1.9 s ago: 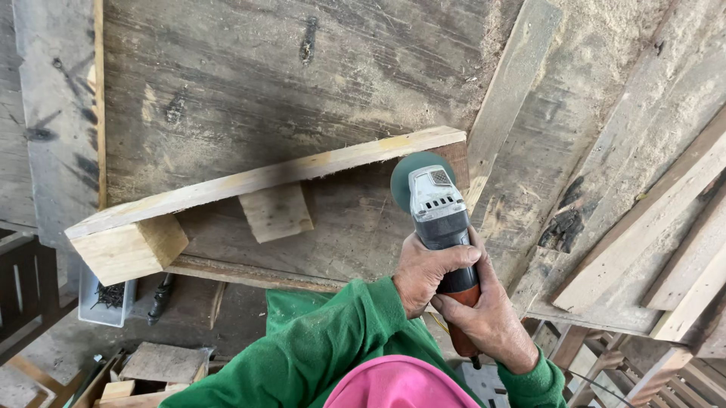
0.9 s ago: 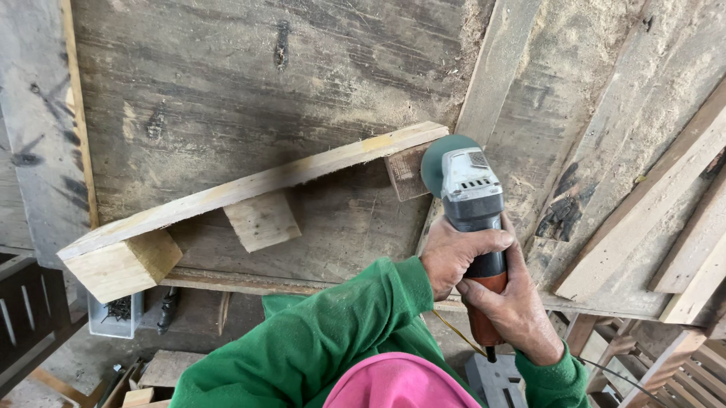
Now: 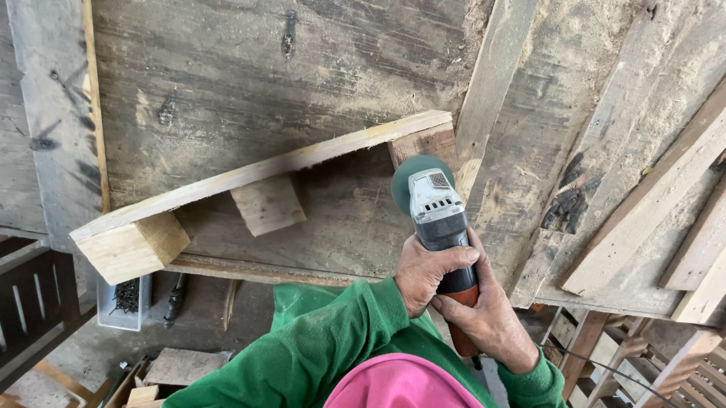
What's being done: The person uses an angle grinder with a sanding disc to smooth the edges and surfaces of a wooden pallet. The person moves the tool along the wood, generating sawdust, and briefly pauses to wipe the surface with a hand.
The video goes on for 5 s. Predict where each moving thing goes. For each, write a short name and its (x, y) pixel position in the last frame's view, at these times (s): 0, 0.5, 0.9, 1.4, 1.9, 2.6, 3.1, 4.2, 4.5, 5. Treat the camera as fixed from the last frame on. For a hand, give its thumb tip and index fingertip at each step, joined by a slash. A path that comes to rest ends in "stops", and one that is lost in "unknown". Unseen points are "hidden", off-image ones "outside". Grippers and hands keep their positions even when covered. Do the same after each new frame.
angle grinder with green sanding disc: (442, 237) (432, 244) (418, 242) (417, 261) (455, 256) (468, 248) (429, 246) (448, 222) (451, 202) (438, 231)
left hand: (469, 254)/(466, 239) (460, 263)/(455, 246) (443, 256)/(443, 242) (441, 279)/(438, 260) (475, 283)/(475, 265) (494, 269)/(489, 248) (462, 264)/(455, 246) (479, 235)/(474, 218) (475, 235)/(472, 221) (468, 238)/(467, 226)
right hand: (435, 299)/(466, 227) (423, 306)/(456, 236) (408, 302)/(444, 230) (409, 319)/(442, 251) (436, 314)/(476, 251) (452, 302)/(489, 239) (426, 308)/(451, 238) (436, 280)/(466, 215) (432, 271)/(460, 216) (427, 281)/(463, 214)

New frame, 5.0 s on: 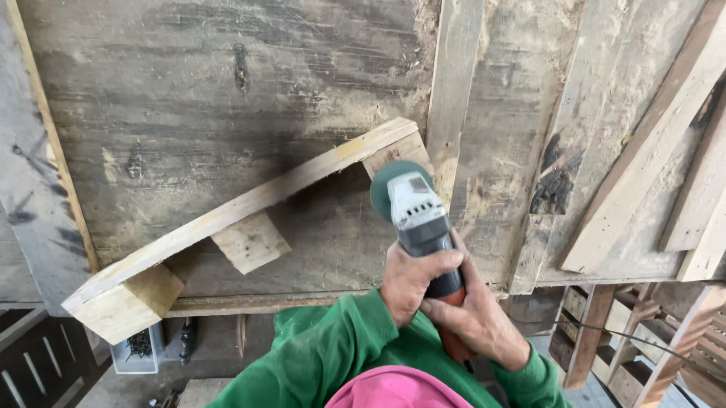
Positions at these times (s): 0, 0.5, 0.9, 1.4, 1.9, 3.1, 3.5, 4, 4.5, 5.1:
angle grinder with green sanding disc: (427, 243) (428, 233) (428, 221) (426, 241) (433, 214) (445, 245) (429, 240) (431, 241) (447, 220) (450, 251)
left hand: (456, 247)/(455, 233) (456, 253)/(452, 236) (454, 246)/(452, 231) (454, 249)/(452, 233) (461, 239)/(459, 226) (472, 246)/(467, 227) (455, 262)/(452, 248) (457, 247)/(454, 233) (474, 246)/(472, 230) (482, 268)/(477, 250)
right hand: (423, 295)/(451, 220) (423, 296)/(451, 219) (424, 297)/(451, 221) (421, 292)/(451, 214) (430, 288)/(454, 221) (435, 292)/(467, 223) (424, 302)/(452, 230) (424, 296)/(454, 227) (438, 285)/(469, 221) (441, 307)/(470, 245)

